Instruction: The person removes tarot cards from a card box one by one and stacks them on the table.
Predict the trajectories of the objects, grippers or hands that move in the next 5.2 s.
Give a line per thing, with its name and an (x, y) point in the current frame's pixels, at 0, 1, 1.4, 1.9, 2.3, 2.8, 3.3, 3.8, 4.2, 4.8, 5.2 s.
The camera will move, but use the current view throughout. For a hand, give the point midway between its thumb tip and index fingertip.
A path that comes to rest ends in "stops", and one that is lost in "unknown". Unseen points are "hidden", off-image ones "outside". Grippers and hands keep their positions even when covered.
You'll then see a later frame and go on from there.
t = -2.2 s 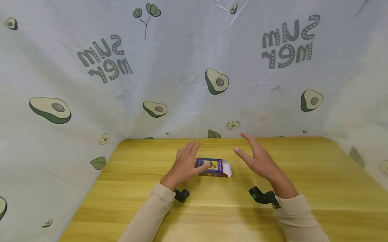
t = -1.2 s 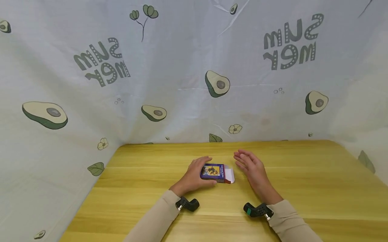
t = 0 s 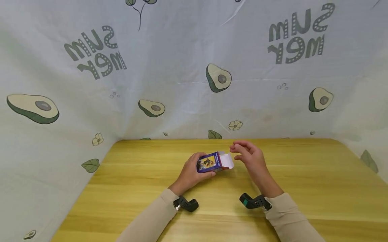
tarot card with orange figure and wands: hidden hidden hidden hidden (221, 160) (223, 161) (226, 159) (228, 157) (231, 156) (236, 153) (242, 153)
right hand: (242, 145) (232, 155) (230, 160) (229, 164) (230, 164) (233, 161) (238, 158) (243, 155) (249, 153) (255, 149) (262, 146)

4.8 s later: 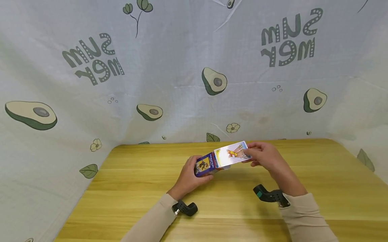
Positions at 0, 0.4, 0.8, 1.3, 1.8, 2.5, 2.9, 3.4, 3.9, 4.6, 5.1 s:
tarot card with orange figure and wands: (233, 154) (239, 154) (244, 154) (248, 158) (246, 164) (245, 173) (243, 175) (242, 174) (242, 175) (243, 179) (243, 179)
right hand: (252, 149) (258, 147) (262, 146) (262, 148) (260, 152) (258, 161) (257, 165) (258, 166) (257, 167) (257, 166) (250, 158)

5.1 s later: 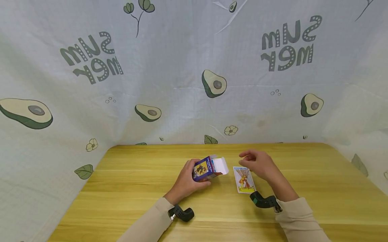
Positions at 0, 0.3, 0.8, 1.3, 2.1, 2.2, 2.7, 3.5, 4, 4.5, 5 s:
tarot card with blue-robed figure: hidden hidden hidden hidden (215, 162) (215, 163) (216, 162) (219, 164) (221, 163) (224, 161) (227, 160)
right hand: (248, 160) (243, 159) (233, 157) (227, 160) (224, 166) (224, 167) (224, 166) (229, 162) (234, 160) (240, 157) (244, 154)

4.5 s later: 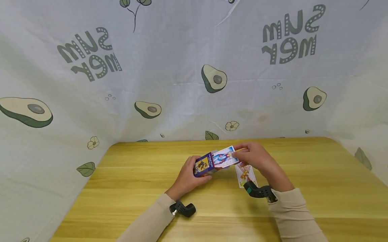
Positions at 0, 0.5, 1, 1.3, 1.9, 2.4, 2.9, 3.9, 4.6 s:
tarot card with blue-robed figure: (225, 157) (228, 156) (232, 153) (234, 154) (240, 154) (243, 155) (245, 156) (249, 163) (249, 169)
right hand: (241, 153) (245, 150) (251, 146) (254, 147) (259, 146) (260, 146) (261, 146) (261, 150) (257, 157)

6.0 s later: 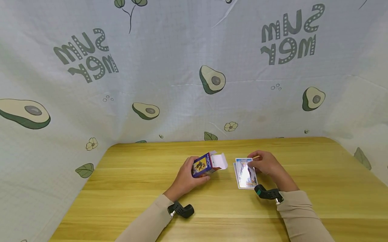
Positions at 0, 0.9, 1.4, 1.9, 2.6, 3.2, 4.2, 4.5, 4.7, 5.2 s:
tarot card with blue-robed figure: (246, 173) (242, 179) (243, 178) (244, 176) (246, 174) (245, 174) (245, 182) stops
right hand: (257, 163) (255, 166) (255, 167) (254, 166) (254, 165) (254, 165) (251, 158) (247, 155) (244, 153) (237, 151)

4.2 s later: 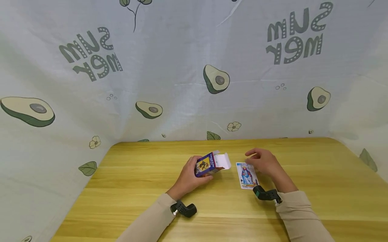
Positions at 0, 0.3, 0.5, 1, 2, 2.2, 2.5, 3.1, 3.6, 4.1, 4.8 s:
right hand: (254, 159) (250, 156) (247, 154) (240, 151) (229, 157) (228, 159) (226, 160) (224, 160) (224, 161) (224, 160) (228, 159)

